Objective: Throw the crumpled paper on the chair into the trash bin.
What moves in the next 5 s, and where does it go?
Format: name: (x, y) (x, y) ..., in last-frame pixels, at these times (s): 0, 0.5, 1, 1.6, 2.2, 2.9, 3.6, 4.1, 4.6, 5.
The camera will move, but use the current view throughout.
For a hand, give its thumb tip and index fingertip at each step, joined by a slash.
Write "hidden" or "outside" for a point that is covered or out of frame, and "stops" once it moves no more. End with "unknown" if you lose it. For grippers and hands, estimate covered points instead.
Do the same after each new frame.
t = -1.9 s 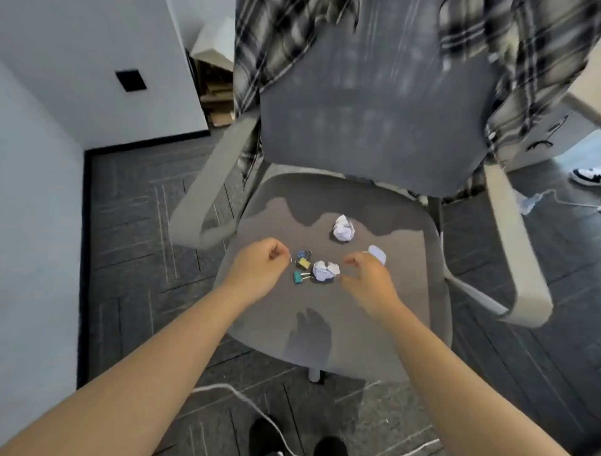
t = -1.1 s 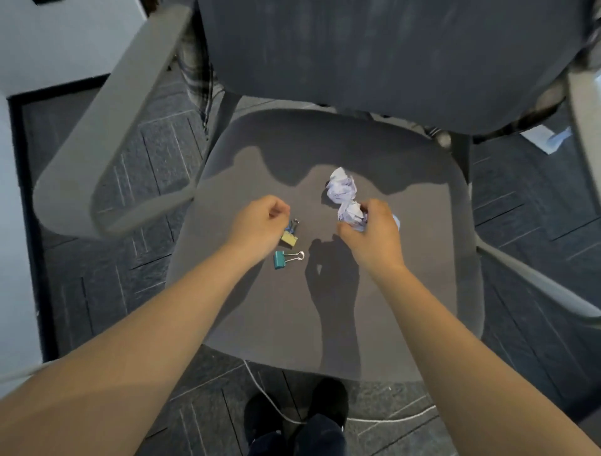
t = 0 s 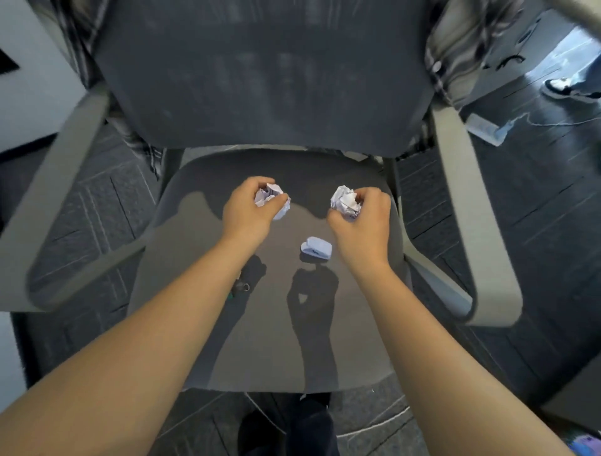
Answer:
crumpled paper ball: (345, 200) outside hidden outside outside hidden hidden hidden hidden hidden
crumpled paper ball: (272, 198) (467, 287) outside outside outside hidden hidden hidden hidden hidden
left hand: (284, 194)/(277, 181) (506, 297)/(490, 260) unknown
right hand: (336, 210)/(346, 201) outside unknown

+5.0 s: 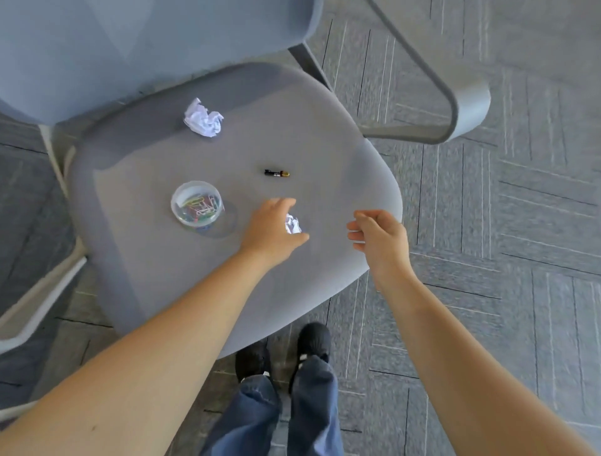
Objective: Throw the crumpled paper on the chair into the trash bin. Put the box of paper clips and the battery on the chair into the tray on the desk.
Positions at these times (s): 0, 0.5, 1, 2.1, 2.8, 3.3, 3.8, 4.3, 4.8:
crumpled paper ball: (292, 224) (255, 177) (143, 143) hidden outside outside hidden hidden hidden
crumpled paper ball: (203, 118) (203, 118) (204, 125) outside outside outside outside hidden hidden
left hand: (304, 230)/(293, 198) (265, 175)/(252, 159) (156, 136)/(141, 144) unknown
right hand: (358, 217)/(352, 215) (314, 181)/(309, 177) (202, 137)/(200, 104) unknown

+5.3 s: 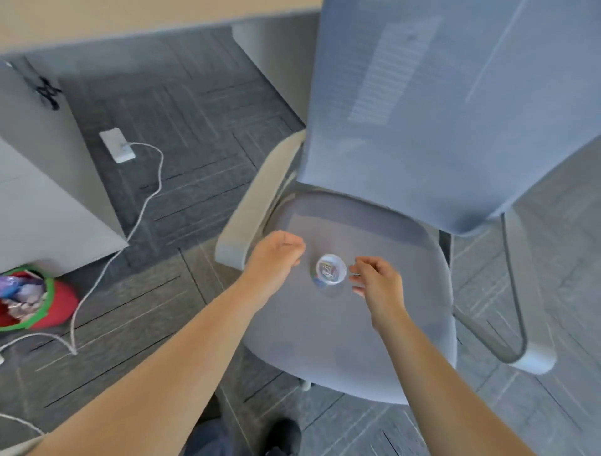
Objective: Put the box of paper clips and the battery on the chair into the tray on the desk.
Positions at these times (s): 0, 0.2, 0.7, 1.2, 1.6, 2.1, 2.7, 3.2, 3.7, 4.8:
round clear box of paper clips: (330, 270) (330, 270) (335, 273) (347, 264) (302, 227) outside hidden hidden hidden outside
small black battery: (318, 278) (342, 281) (383, 286) (384, 280) (373, 226) outside hidden hidden outside outside
left hand: (302, 244)/(308, 244) (341, 274)/(336, 263) (338, 284)/(339, 252) (358, 275)/(350, 242) (327, 238)/(297, 203) outside unknown
right hand: (355, 264)/(353, 261) (382, 278)/(382, 276) (383, 292)/(384, 287) (384, 281)/(385, 283) (365, 224)/(366, 227) outside unknown

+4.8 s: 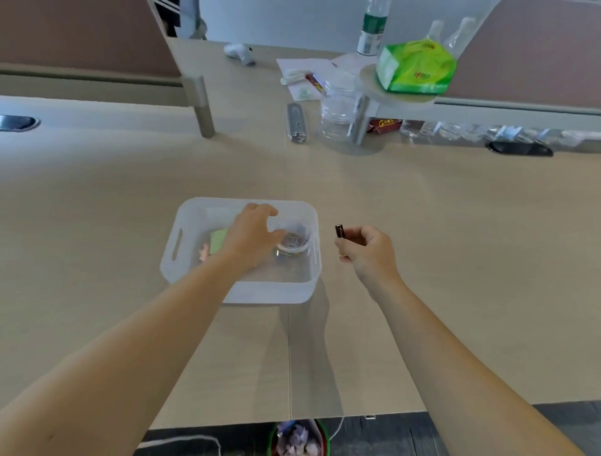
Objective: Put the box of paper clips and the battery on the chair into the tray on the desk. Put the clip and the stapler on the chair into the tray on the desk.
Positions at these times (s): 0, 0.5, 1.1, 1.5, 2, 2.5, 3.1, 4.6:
small black battery: (340, 232) (214, 236) (188, 295) (147, 388) stops
left hand: (281, 225)/(273, 206) (148, 224)/(153, 222) (48, 277)/(69, 268) unknown
right hand: (335, 240)/(339, 238) (209, 240)/(211, 242) (144, 249)/(135, 263) outside unknown

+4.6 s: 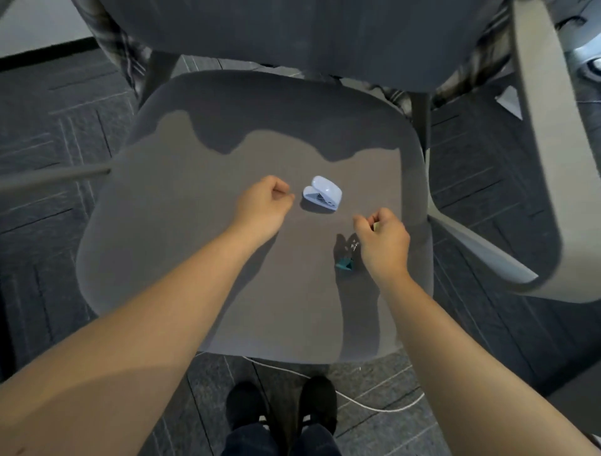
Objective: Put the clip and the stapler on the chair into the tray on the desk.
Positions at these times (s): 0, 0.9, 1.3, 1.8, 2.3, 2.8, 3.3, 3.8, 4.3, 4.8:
bunch of colored binder clips: (355, 244) (337, 256) (435, 221) hidden hidden hidden hidden hidden hidden outside
small pale blue stapler: (322, 194) (283, 220) (312, 197) hidden hidden hidden hidden outside outside outside
left hand: (288, 192)/(285, 186) (285, 208)/(271, 203) (315, 168)/(296, 173) unknown
right hand: (358, 216)/(372, 232) (332, 264)/(342, 246) (404, 247)/(421, 184) unknown

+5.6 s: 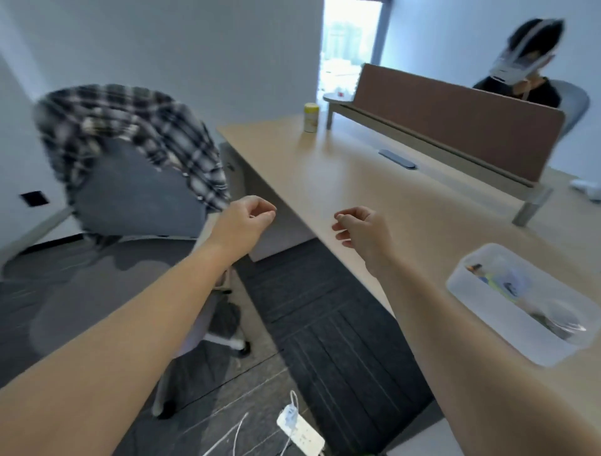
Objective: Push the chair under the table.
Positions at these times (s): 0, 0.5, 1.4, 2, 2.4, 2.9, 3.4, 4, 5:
gray office chair with plaid shirt: (127, 249) (127, 249) (127, 249) (127, 249) (146, 244) (150, 249) (100, 235) (44, 231) (63, 261)
left hand: (273, 206)/(277, 205) outside outside outside outside outside outside outside outside
right hand: (339, 216)/(334, 218) (53, 222)/(30, 229) outside outside (22, 235)/(38, 236) (12, 256)/(33, 254) outside outside outside

